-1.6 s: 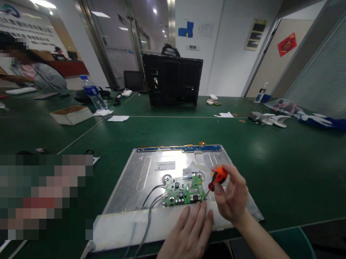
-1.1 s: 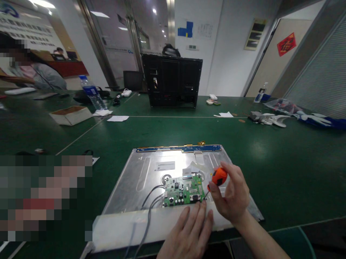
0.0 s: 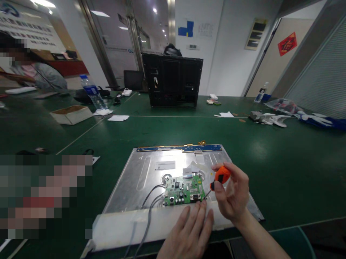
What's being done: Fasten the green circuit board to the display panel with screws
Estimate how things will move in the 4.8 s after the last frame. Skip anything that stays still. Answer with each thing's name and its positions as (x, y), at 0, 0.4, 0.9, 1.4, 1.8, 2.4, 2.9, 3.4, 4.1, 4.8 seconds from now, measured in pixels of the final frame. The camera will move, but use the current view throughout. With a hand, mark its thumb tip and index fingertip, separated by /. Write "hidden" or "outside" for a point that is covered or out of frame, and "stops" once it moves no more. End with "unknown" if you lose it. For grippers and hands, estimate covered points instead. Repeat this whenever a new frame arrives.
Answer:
right hand: (215, 184)/(222, 167) (212, 180)/(221, 163) (216, 183)/(224, 165) (215, 182)/(227, 161) (211, 180)/(225, 166) (214, 183)/(225, 166) (214, 181)/(223, 161) (213, 182)/(220, 161) stops

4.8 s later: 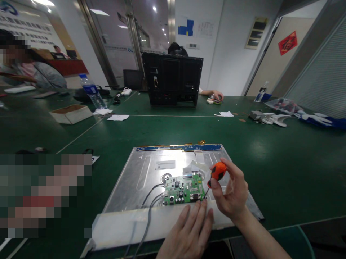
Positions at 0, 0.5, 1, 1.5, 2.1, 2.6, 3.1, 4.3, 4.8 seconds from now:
left hand: (208, 235)/(211, 211) (207, 235)/(211, 212) (221, 258)/(215, 221) (201, 199)/(207, 197) stops

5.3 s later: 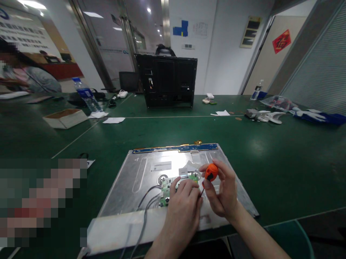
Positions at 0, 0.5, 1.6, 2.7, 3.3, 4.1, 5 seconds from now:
orange-handled screwdriver: (210, 174) (209, 173) (208, 173) (210, 172) (225, 175) (217, 184) (239, 171)
silver display panel with green circuit board: (175, 184) (175, 184) (175, 184) (175, 184) (175, 184) (178, 184) (211, 177)
left hand: (196, 197)/(204, 197) (194, 195)/(203, 195) (195, 195)/(202, 195) (195, 197)/(203, 196) (198, 200)/(205, 196) (124, 210)/(115, 196) (160, 204)/(158, 186)
right hand: (206, 183)/(213, 162) (207, 182)/(211, 162) (201, 177)/(209, 160) (207, 178)/(211, 156) (218, 183)/(229, 162) (217, 185)/(212, 176) (233, 170)/(235, 175)

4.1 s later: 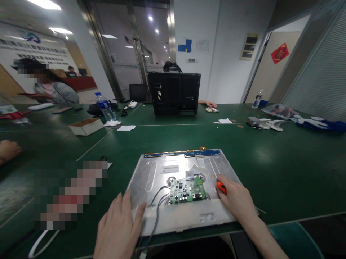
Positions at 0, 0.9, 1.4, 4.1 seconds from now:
orange-handled screwdriver: (221, 187) (241, 175) (254, 170) (262, 158)
silver display panel with green circuit board: (185, 185) (215, 179) (237, 175) (263, 165)
left hand: (139, 205)/(130, 195) (170, 202)/(167, 187) (206, 207)/(196, 183) (248, 197)/(229, 170)
right hand: (221, 188)/(216, 179) (235, 173)/(238, 179) (249, 169)/(249, 172) (254, 158)/(262, 163)

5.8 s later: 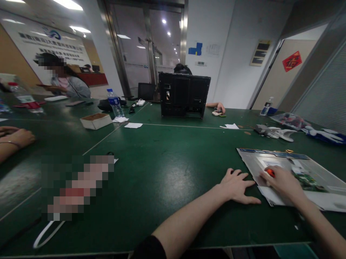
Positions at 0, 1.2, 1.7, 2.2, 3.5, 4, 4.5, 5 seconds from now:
orange-handled screwdriver: (270, 173) hidden (247, 179) hidden (234, 212) (231, 199) (204, 171) (203, 172)
silver display panel with green circuit board: (292, 176) (320, 168) (287, 180) (226, 192) (179, 189) stops
left hand: (264, 205)/(256, 183) (220, 238)/(220, 212) (206, 221)/(205, 196) (186, 185)/(187, 179) (151, 173)/(144, 165) (172, 163)/(173, 161) (152, 164)/(151, 167) (158, 178)/(158, 177)
right hand: (260, 171)/(264, 175) (306, 172)/(298, 177) (253, 182)/(250, 182) (183, 212)/(175, 206) (227, 206)/(231, 198) (223, 196)/(229, 201) (200, 175)/(200, 174) (202, 173)/(200, 176)

